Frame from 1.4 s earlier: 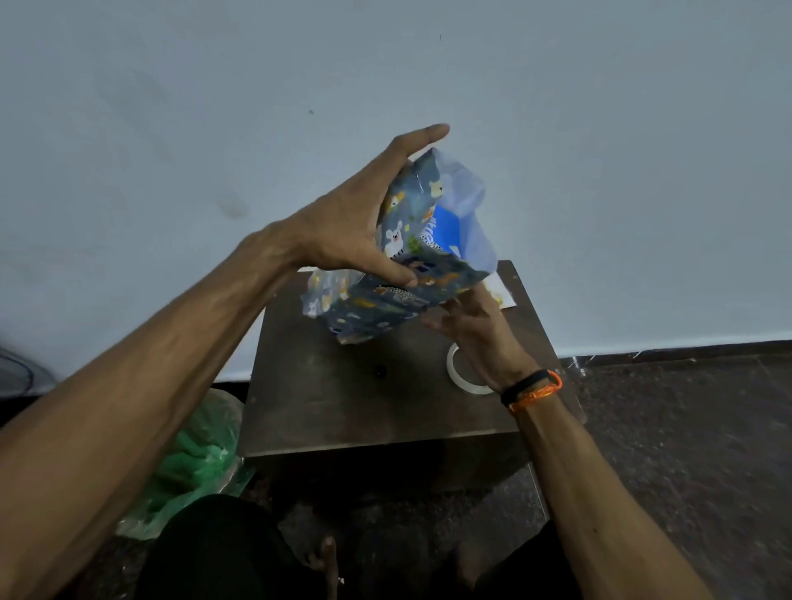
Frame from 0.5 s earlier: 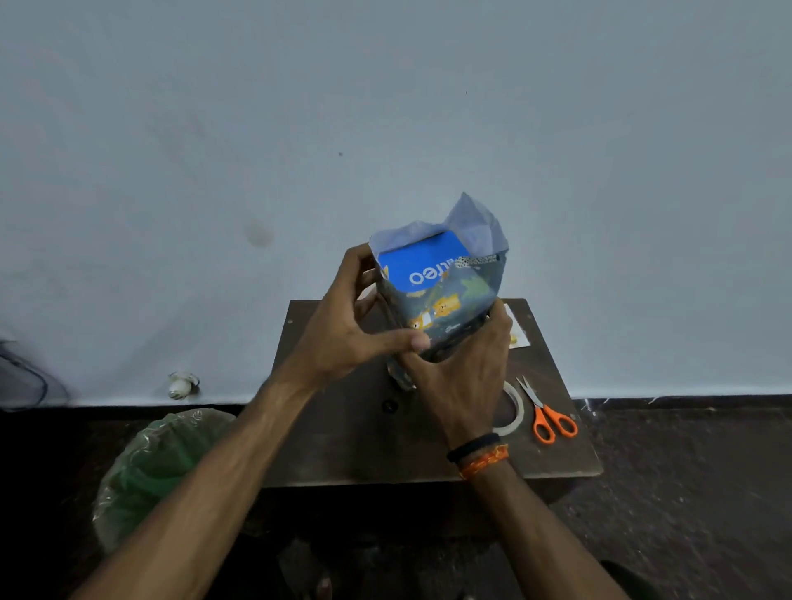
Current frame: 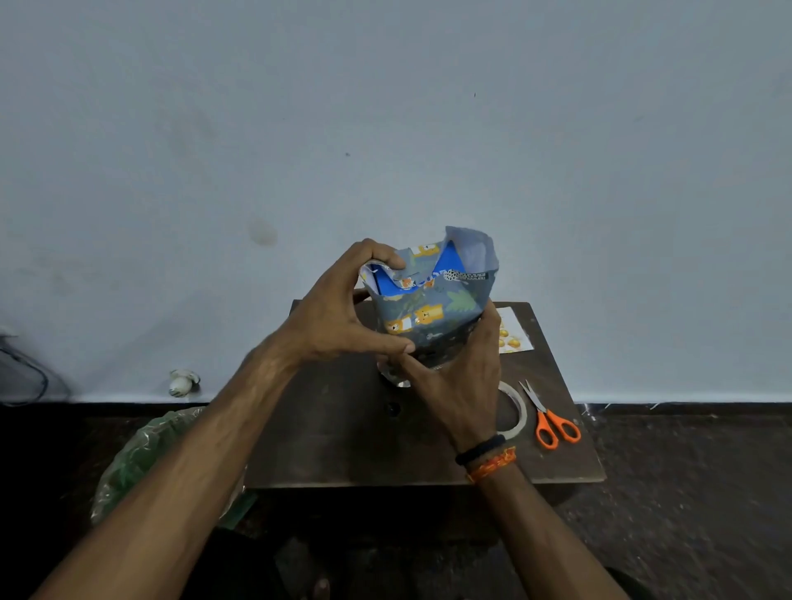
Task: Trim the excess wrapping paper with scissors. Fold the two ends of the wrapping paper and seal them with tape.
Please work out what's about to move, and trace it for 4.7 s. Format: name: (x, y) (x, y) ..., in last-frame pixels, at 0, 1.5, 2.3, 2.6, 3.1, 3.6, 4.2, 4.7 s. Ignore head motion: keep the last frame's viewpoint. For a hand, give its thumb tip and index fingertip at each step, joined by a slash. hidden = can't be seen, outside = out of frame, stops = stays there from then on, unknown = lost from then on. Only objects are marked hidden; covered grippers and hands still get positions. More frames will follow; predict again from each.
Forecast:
box wrapped in blue patterned paper: (429, 297) (430, 334) (421, 336) (409, 330) (407, 336) (404, 339) (407, 347) (411, 352)
left hand: (411, 342)/(396, 268) (393, 376)/(409, 308) (398, 351)/(388, 284) (390, 313)/(382, 301) (382, 314)/(379, 301) (382, 307)/(377, 300) (385, 319)/(381, 309) (391, 318)/(389, 308)
right hand: (391, 343)/(465, 294) (439, 341)/(463, 314) (428, 342)/(456, 312) (407, 335)/(427, 279) (415, 327)/(419, 284) (424, 290)/(419, 290) (414, 303)/(409, 286) (412, 306)/(419, 295)

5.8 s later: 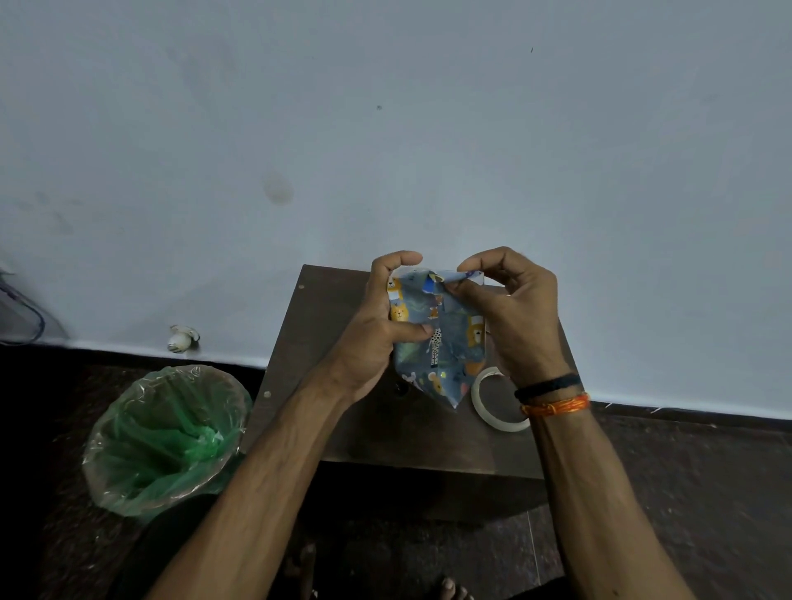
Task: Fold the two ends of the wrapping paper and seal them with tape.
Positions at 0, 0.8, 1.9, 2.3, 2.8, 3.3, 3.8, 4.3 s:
box wrapped in blue patterned paper: (436, 334) (416, 307) (421, 312) (420, 309) stops
left hand: (431, 335)/(423, 265) (380, 347)/(401, 336) (387, 374)/(375, 364) (393, 378)/(375, 355) (403, 375)/(380, 323) (402, 368)/(397, 301) (407, 362)/(395, 304) (391, 327)/(402, 323)
right hand: (452, 279)/(463, 271) (427, 351)/(437, 349) (448, 366)/(449, 334) (430, 375)/(447, 328) (429, 381)/(444, 329) (443, 352)/(445, 332) (442, 350)/(451, 341) (438, 329)/(448, 334)

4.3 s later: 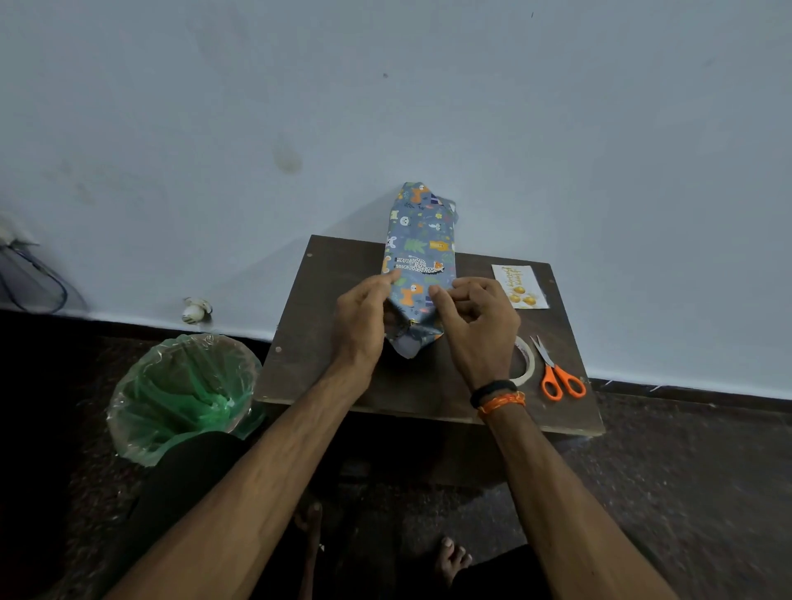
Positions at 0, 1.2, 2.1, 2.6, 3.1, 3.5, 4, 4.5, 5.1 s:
left hand: (394, 283)/(405, 281) (399, 310)/(393, 277) (405, 324)/(400, 258) (394, 292)/(395, 273) (396, 295)/(393, 276) (400, 305)/(396, 275) (402, 307)/(396, 265) (403, 308)/(392, 273) (404, 307)/(394, 273)
right hand: (438, 287)/(448, 293) (429, 304)/(443, 281) (422, 307)/(445, 266) (424, 305)/(446, 267) (423, 305)/(446, 273) (429, 311)/(444, 277) (417, 326)/(455, 277) (420, 323)/(452, 316) (434, 343)/(424, 335)

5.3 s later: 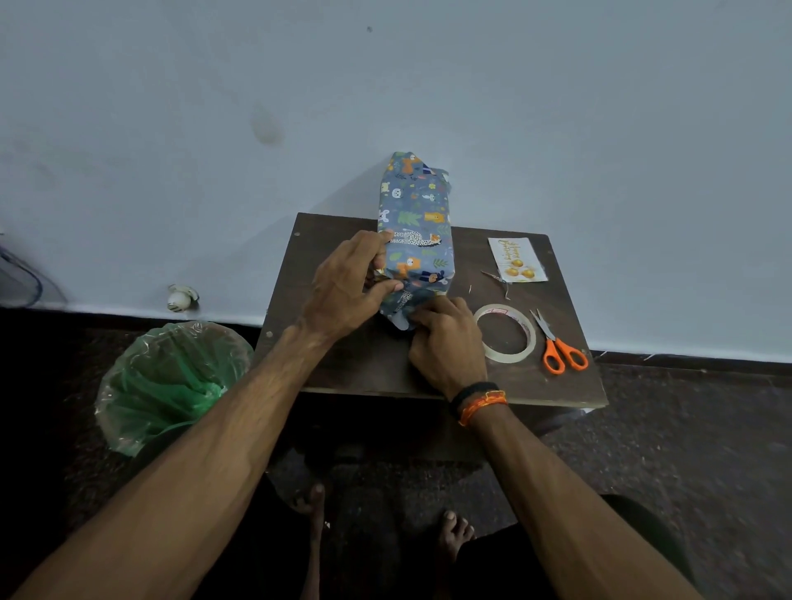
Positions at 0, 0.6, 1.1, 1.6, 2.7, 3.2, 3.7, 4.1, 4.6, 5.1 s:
left hand: (401, 285)/(388, 254) (401, 284)/(382, 259) (399, 284)/(387, 250) (385, 307)/(395, 254) (384, 308)/(407, 251) (385, 309)/(406, 250) (388, 305)/(405, 249) (388, 309)/(404, 250) (398, 309)/(404, 250) (395, 307)/(408, 249)
right hand: (424, 327)/(412, 320) (371, 327)/(401, 324) (395, 302)/(403, 313) (406, 303)/(407, 301) (420, 334)/(416, 323) (410, 333)/(404, 308) (402, 339)/(403, 313) (410, 342)/(415, 329) (406, 343)/(410, 329) (402, 349)/(407, 321)

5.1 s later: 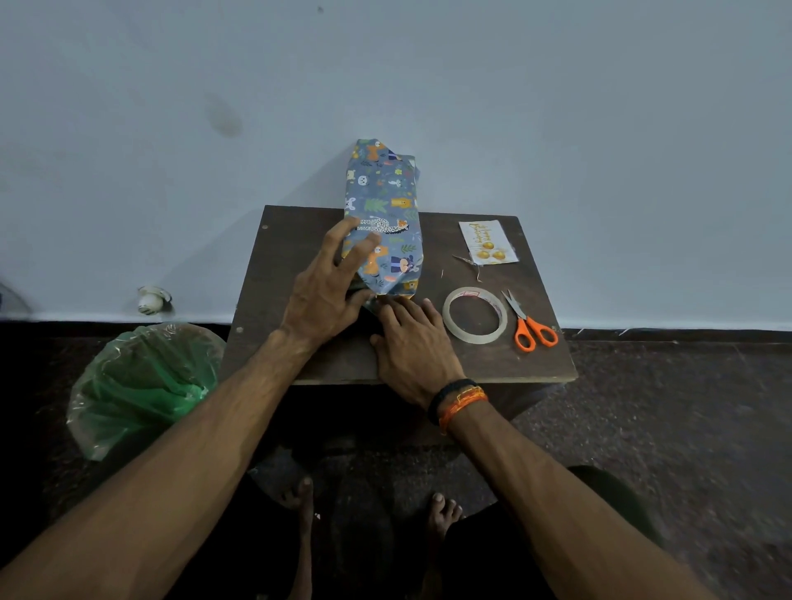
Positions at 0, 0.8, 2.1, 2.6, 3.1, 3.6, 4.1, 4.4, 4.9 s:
roll of clear tape: (475, 315) (475, 315) (475, 315) (475, 315) (475, 315) (470, 317) (459, 298) stops
left hand: (367, 295)/(375, 235) (357, 272)/(374, 234) (372, 275)/(367, 245) (376, 274)/(367, 242) (376, 283)/(370, 239) (434, 307)/(438, 262) (457, 300)/(454, 291) (449, 278)/(445, 272) (449, 274)/(453, 272)
right hand: (375, 337)/(379, 309) (407, 256)/(390, 270) (392, 271)/(414, 227) (392, 276)/(410, 224) (504, 308)/(518, 320) (488, 314)/(505, 329) (473, 299)/(486, 306) (449, 306)/(474, 291) (447, 313)/(462, 303)

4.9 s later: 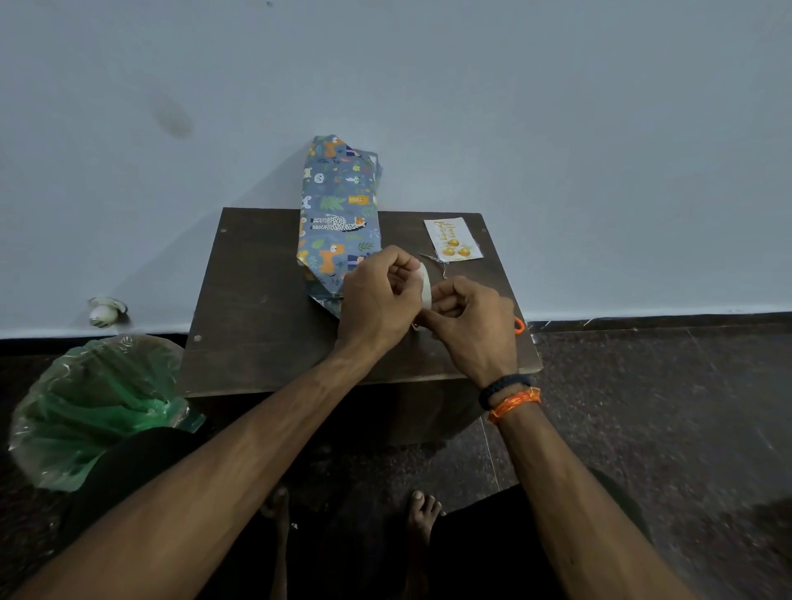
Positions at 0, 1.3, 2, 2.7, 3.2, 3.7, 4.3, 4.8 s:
orange-handled scissors: (516, 324) (516, 324) (516, 324) (516, 324) (516, 324) (492, 306) (483, 316) (479, 307)
left hand: (413, 272)/(417, 270) (406, 282)/(444, 246) (424, 237)/(436, 236) (416, 290)/(439, 239) (427, 295)/(443, 238) (430, 302)/(444, 233) stops
right hand: (413, 311)/(427, 300) (419, 291)/(410, 299) (419, 284)/(407, 293) (424, 288)/(408, 291) (428, 292)/(414, 290) (493, 316)/(508, 316) (485, 324)/(513, 321) (469, 318)/(498, 327)

